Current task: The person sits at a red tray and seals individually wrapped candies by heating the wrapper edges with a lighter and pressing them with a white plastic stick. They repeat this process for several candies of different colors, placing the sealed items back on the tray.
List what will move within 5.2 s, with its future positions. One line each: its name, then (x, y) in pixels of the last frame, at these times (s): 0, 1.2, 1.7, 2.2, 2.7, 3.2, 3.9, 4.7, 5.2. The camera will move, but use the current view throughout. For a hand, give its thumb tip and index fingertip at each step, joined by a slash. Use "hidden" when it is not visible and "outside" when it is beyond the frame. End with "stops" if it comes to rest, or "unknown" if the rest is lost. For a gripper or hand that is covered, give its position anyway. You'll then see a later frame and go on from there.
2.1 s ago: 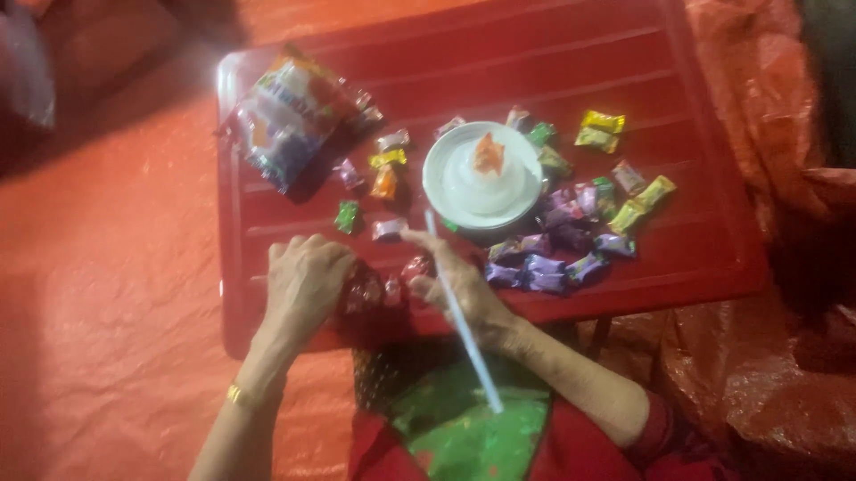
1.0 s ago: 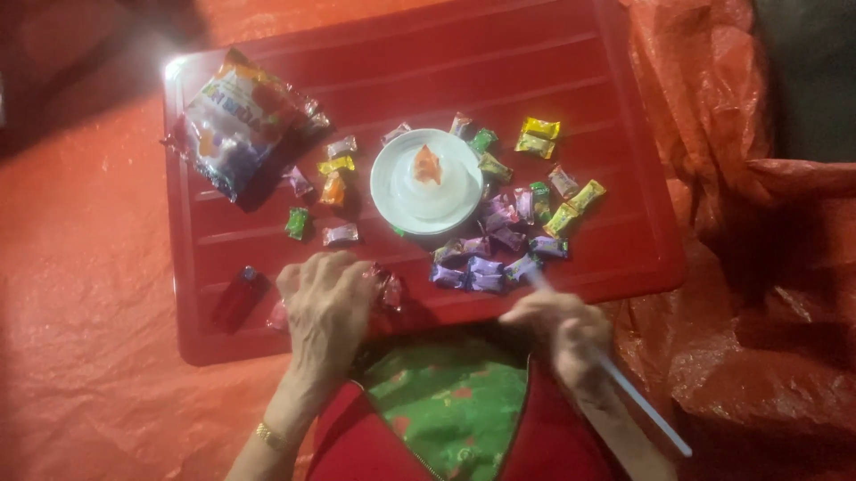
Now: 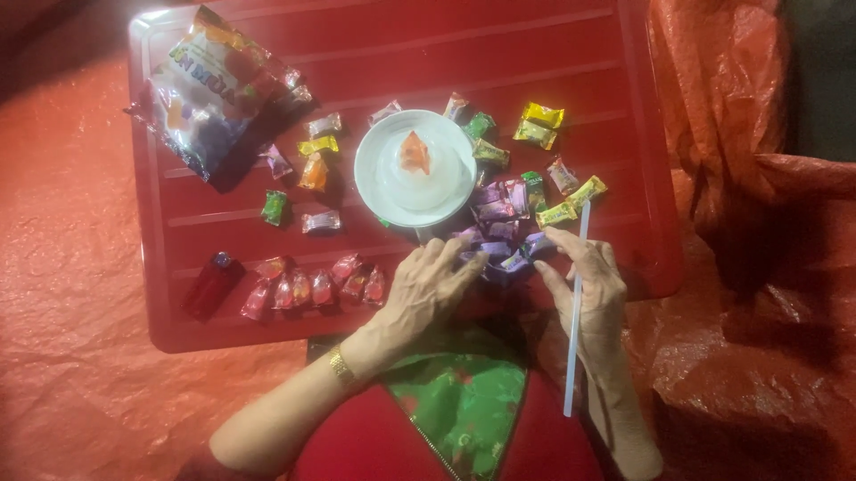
white plastic stick: (576, 307) (574, 351) (528, 369) (516, 379) (550, 364) (517, 379) (547, 354) (562, 337) (598, 350)
purple wrapped candy: (471, 259) (459, 294) (464, 318) (443, 320) (415, 301) (417, 301) (384, 305) (446, 275) (438, 274)
left hand: (466, 268)/(480, 259) (468, 311)/(462, 288) (457, 329)/(467, 323) (432, 326)/(443, 329) (407, 310)/(421, 295) (406, 310)/(412, 295) (379, 310)/(380, 295) (440, 273)/(428, 273) (227, 280)/(189, 257)
right hand: (537, 262)/(550, 235) (507, 292)/(509, 268) (471, 331)/(475, 320) (461, 326)/(461, 323) (450, 323)/(448, 310) (431, 309)/(429, 308) (498, 282)/(496, 268) (523, 277)/(535, 258) (554, 308)/(548, 262)

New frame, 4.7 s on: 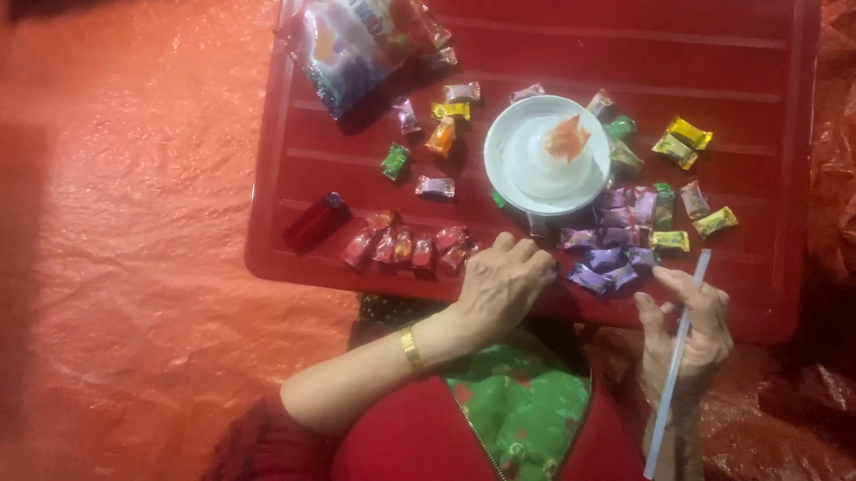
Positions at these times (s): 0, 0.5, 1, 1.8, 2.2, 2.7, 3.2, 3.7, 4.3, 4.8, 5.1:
white plastic stick: (675, 363) (735, 385) (670, 374) (723, 411) (714, 396) (714, 383) (711, 373) (720, 370) (707, 363) (735, 374) (728, 372)
red lighter: (316, 223) (323, 216) (448, 243) (522, 290) (523, 290) (522, 288) (515, 267) (505, 255) stops
left hand: (549, 268)/(537, 266) (337, 223)/(312, 191) (464, 259)/(468, 228) (534, 267)/(528, 308) (531, 267)/(536, 313) (529, 264)/(538, 304) (526, 265)/(519, 256) (509, 265)/(506, 243) (539, 278)/(537, 261) (564, 296)/(557, 272) (563, 300)/(562, 280)
right hand: (642, 293)/(662, 278) (696, 332)/(683, 285) (605, 323)/(604, 303) (622, 332)/(619, 322) (606, 313)/(614, 310) (605, 303)/(631, 312) (611, 298)/(610, 292) (632, 294)/(628, 290) (605, 292)/(618, 289) (611, 299)/(619, 301) (603, 296)/(611, 296)

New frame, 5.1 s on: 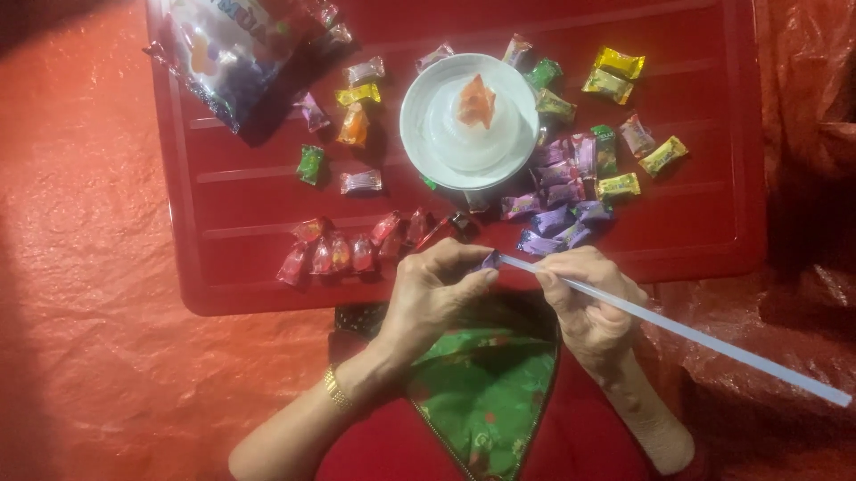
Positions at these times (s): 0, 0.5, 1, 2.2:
white plastic stick: (673, 326) (665, 361) (584, 324) (591, 343)
purple wrapped candy: (490, 262) (480, 271) (497, 288) (502, 290)
left hand: (502, 278)/(499, 255) (488, 280)/(488, 269) (497, 292)/(503, 288) (511, 303)/(502, 283)
right hand: (537, 267)/(546, 266) (543, 272)/(544, 272) (510, 298)/(533, 270) (507, 298)/(534, 281)

